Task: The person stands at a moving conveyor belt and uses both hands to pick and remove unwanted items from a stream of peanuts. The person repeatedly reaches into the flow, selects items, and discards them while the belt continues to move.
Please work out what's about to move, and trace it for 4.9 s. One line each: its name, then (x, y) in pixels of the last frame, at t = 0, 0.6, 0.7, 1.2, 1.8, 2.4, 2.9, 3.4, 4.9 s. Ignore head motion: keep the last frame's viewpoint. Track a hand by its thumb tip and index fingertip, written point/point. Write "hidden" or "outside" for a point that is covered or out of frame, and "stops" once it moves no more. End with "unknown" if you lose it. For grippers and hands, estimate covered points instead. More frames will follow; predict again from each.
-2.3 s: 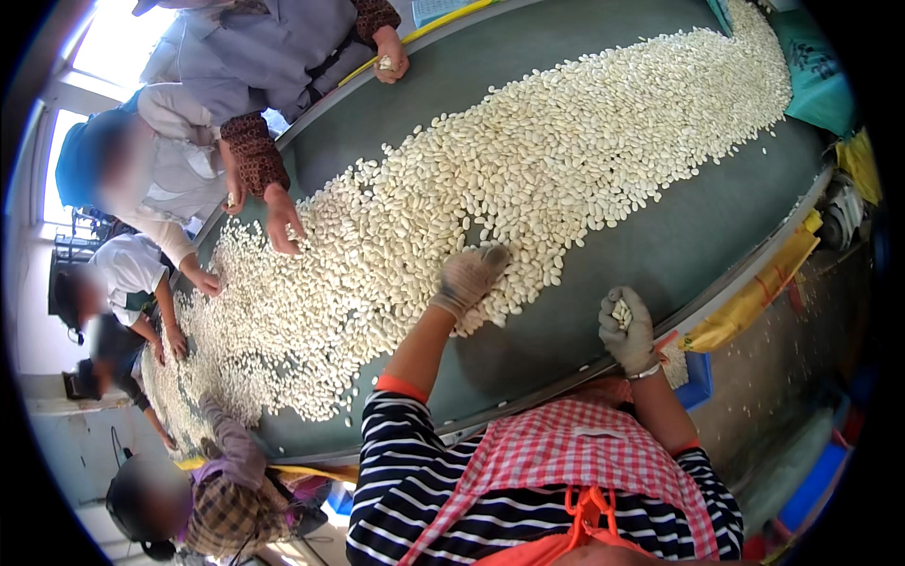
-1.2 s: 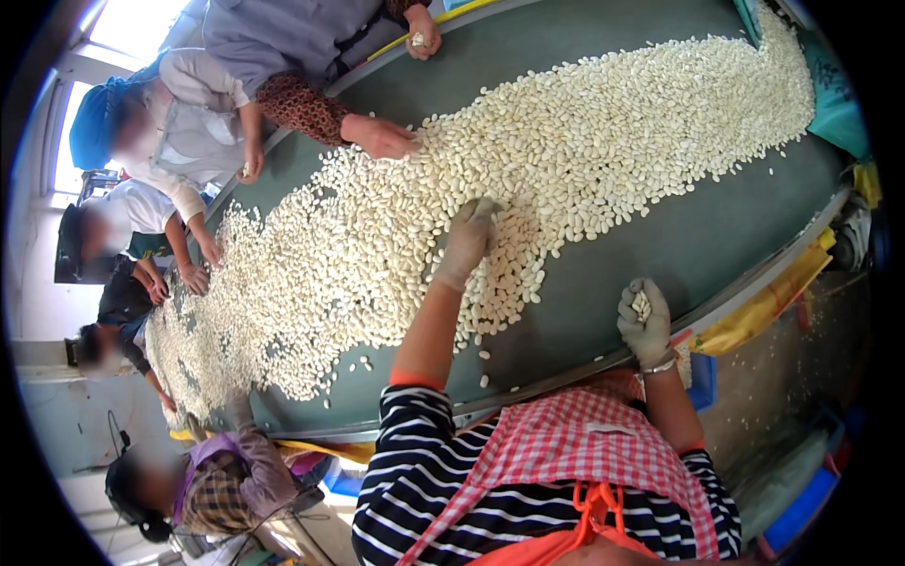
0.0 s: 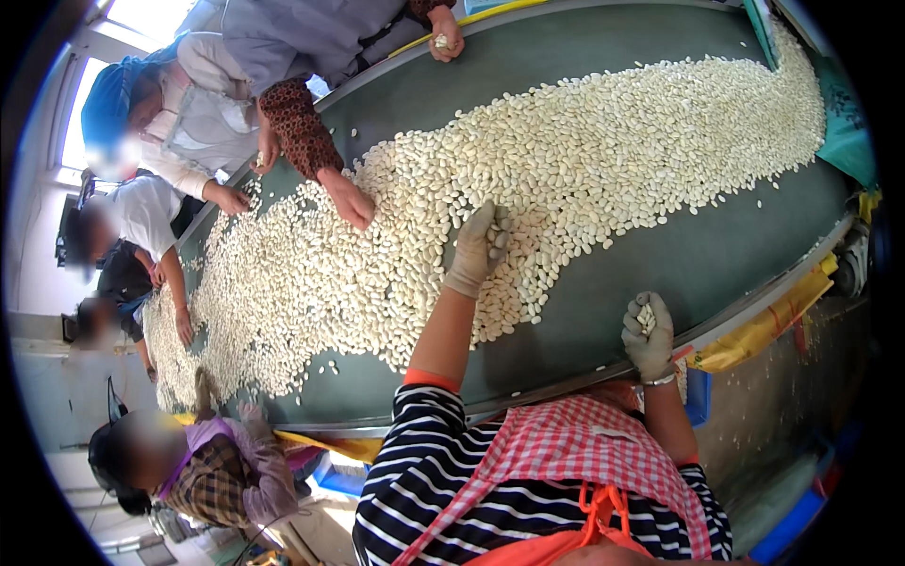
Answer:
handful of pale peanuts: (646, 318) (666, 305) (671, 304) (687, 296) (708, 284) (726, 276) hidden hidden hidden
handful of pale peanuts: hidden hidden hidden hidden hidden hidden hidden (682, 266) (738, 289)
left hand: (487, 200)/(499, 214) (556, 184)/(556, 187) (575, 174)/(576, 173) (522, 245)/(518, 236) (584, 224)/(582, 233) (630, 201)/(625, 212) (648, 219)/(636, 211) (681, 230)/(689, 255) (731, 261)/(740, 289)
right hand: (656, 293)/(645, 301) (675, 281)/(665, 289) (681, 280)/(670, 288) (694, 272)/(686, 280) (715, 262)/(707, 269) (733, 254)/(726, 262) (785, 343)/(778, 345) (702, 167)/(698, 166) (711, 108)/(709, 111)

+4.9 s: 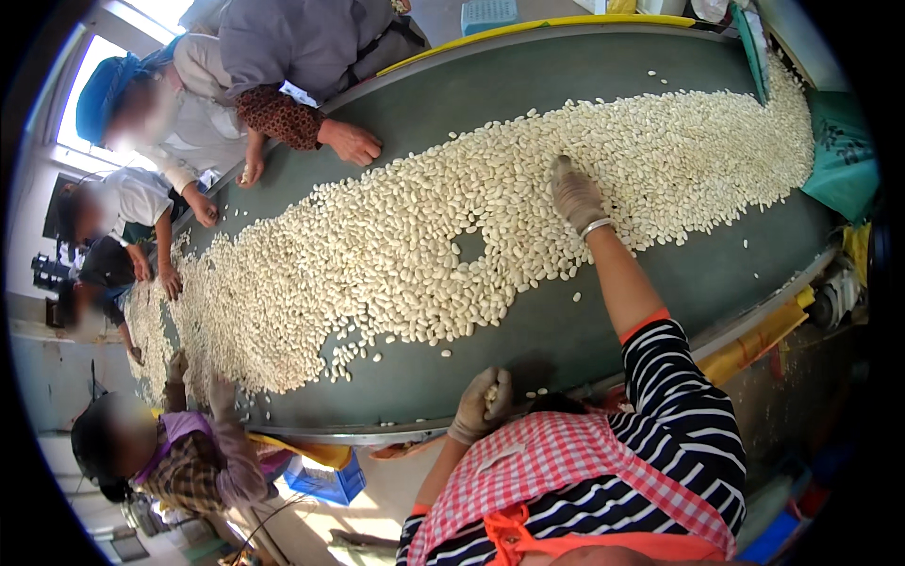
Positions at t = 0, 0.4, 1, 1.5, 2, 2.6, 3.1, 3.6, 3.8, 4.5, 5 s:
handful of pale peanuts: (492, 398) (508, 394) (540, 385) (566, 376) (593, 368) (611, 348) (634, 342) (656, 335) (664, 333) (684, 323) (704, 314)
left hand: (490, 368)/(499, 398) (511, 363)/(514, 396) (537, 357)/(555, 369) (562, 346)/(578, 366) (590, 339)/(607, 359) (593, 322)/(611, 325) (632, 315)/(652, 327) (646, 310)/(665, 323) (655, 307)/(673, 320) (674, 299)/(691, 309) (694, 291)/(708, 300)
right hand: (543, 179)/(545, 181) (560, 208)/(557, 208) (639, 195)/(647, 194) (608, 159)/(602, 146) (619, 245)/(614, 237) (617, 305)/(609, 305) (640, 152)/(642, 136) (652, 199)/(651, 195) (648, 222)/(648, 220) (669, 209)/(666, 209) (681, 162)/(673, 157)

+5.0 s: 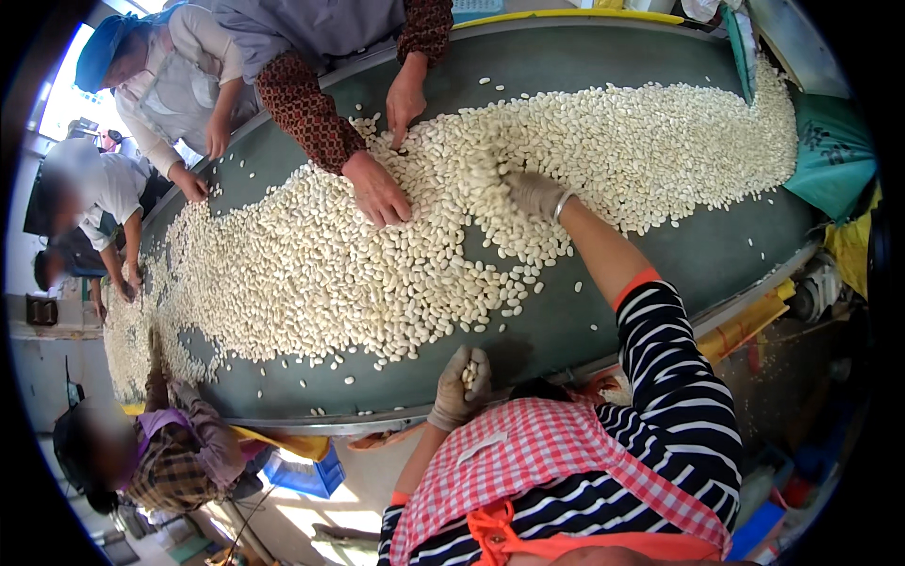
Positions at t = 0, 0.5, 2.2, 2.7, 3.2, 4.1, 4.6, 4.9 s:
handful of pale peanuts: (470, 375) (495, 368) (575, 337) (594, 331) (619, 322) (649, 307) (670, 295) (665, 296)
left hand: (459, 349)/(480, 360) (484, 341)/(506, 353) (554, 314)/(575, 320) (577, 308)/(598, 311) (604, 298)/(625, 307) (637, 284)/(657, 293) (654, 274)/(674, 277) (651, 275)/(671, 274)
right hand: (513, 183)/(509, 177) (549, 226)/(551, 225) (566, 171)/(570, 171) (605, 135)/(605, 137) (654, 208)/(647, 198) (648, 245)/(644, 239) (664, 249)/(658, 252) (684, 186)/(681, 168)

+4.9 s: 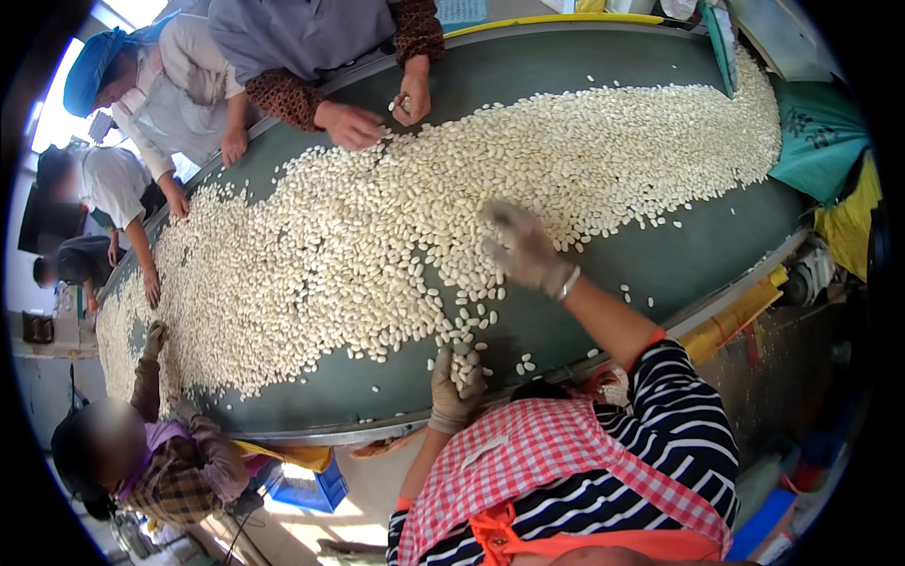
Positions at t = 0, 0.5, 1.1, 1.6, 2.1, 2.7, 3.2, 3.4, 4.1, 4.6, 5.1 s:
handful of pale peanuts: (462, 369) (488, 365) (520, 355) (540, 352) (566, 346) (592, 335) (613, 328) (621, 326) (649, 313) (665, 305) (680, 299)
left hand: (444, 346)/(478, 344) (471, 342)/(493, 346) (503, 332)/(528, 338) (523, 329)/(545, 331) (549, 322)/(572, 327) (575, 312)/(598, 321) (598, 302)/(622, 310) (606, 301)/(628, 309) (636, 290)/(654, 297) (654, 284)/(670, 291) (667, 277)/(684, 284)
right hand: (490, 244)/(491, 220) (484, 269)/(474, 242) (560, 194)/(557, 180) (550, 158)/(553, 161) (651, 168)/(645, 176) (605, 184)/(608, 183) (603, 159)/(594, 148) (622, 175)/(616, 174) (654, 238)/(653, 239) (571, 181)/(566, 176) (660, 182)/(654, 184)

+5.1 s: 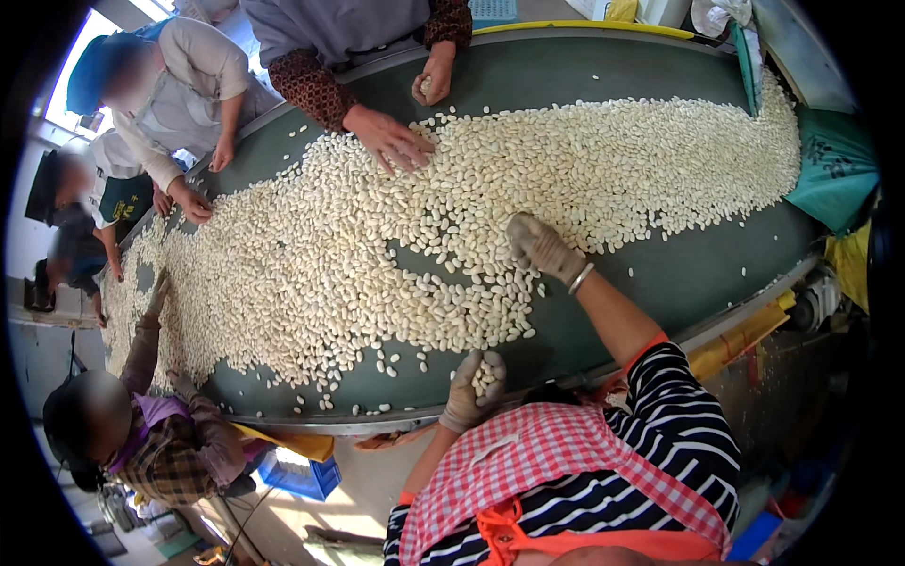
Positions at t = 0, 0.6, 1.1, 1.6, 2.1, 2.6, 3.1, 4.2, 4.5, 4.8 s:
handful of pale peanuts: (484, 378) (510, 372) (535, 365) (561, 357) (585, 351) (610, 343) (631, 335) (649, 302) (664, 311) (673, 309)
left hand: (472, 351)/(495, 362) (498, 346)/(521, 354) (525, 340)/(545, 348) (547, 333)/(568, 341) (575, 325)/(596, 334) (600, 317)/(621, 328) (620, 310)/(641, 323) (626, 290)/(639, 279) (643, 297)/(657, 289) (655, 295)/(666, 289)
right hand: (505, 232)/(504, 234) (518, 240)/(514, 233) (539, 219)/(524, 204) (625, 188)/(632, 185) (605, 184)/(601, 182) (547, 211)/(541, 212) (567, 210)/(560, 214) (671, 238)/(669, 225) (668, 194)/(668, 190) (682, 164)/(681, 160)

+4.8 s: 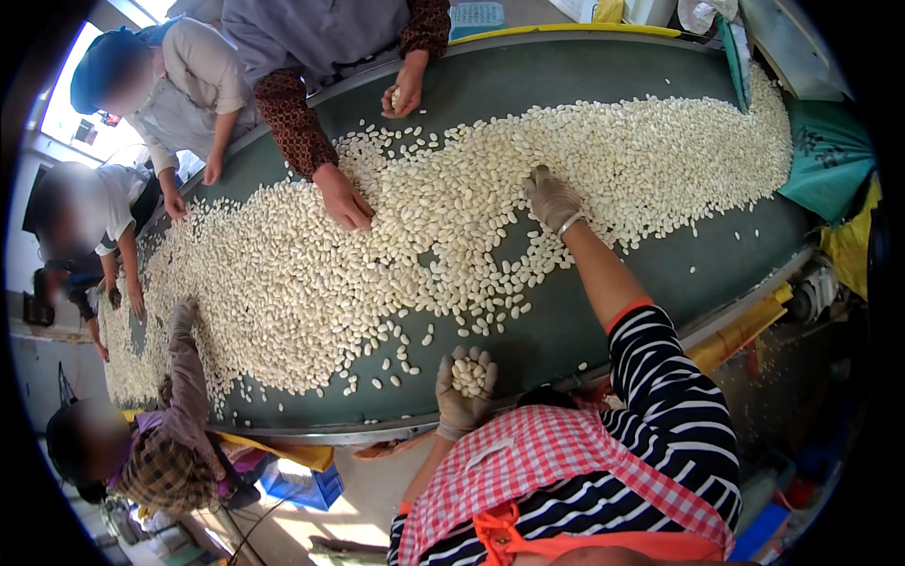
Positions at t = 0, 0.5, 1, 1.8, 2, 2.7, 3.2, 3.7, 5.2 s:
handful of pale peanuts: (468, 375) (493, 368) (518, 363) (559, 352) (569, 350) (598, 338) (619, 330) (638, 323) (688, 300)
left hand: (443, 359)/(459, 353) (469, 352)/(485, 345) (494, 345)/(512, 341) (537, 333)/(554, 333) (548, 329)/(565, 327) (580, 318)/(594, 320) (600, 312)/(616, 311) (621, 304)/(634, 304) (672, 283)/(683, 281)
right hand: (531, 189)/(534, 183) (545, 179)/(556, 172) (546, 205)/(545, 199) (537, 217)/(532, 220) (582, 161)/(579, 159) (626, 199)/(629, 195) (609, 180)/(604, 169) (643, 186)/(643, 189) (663, 234)/(658, 226)

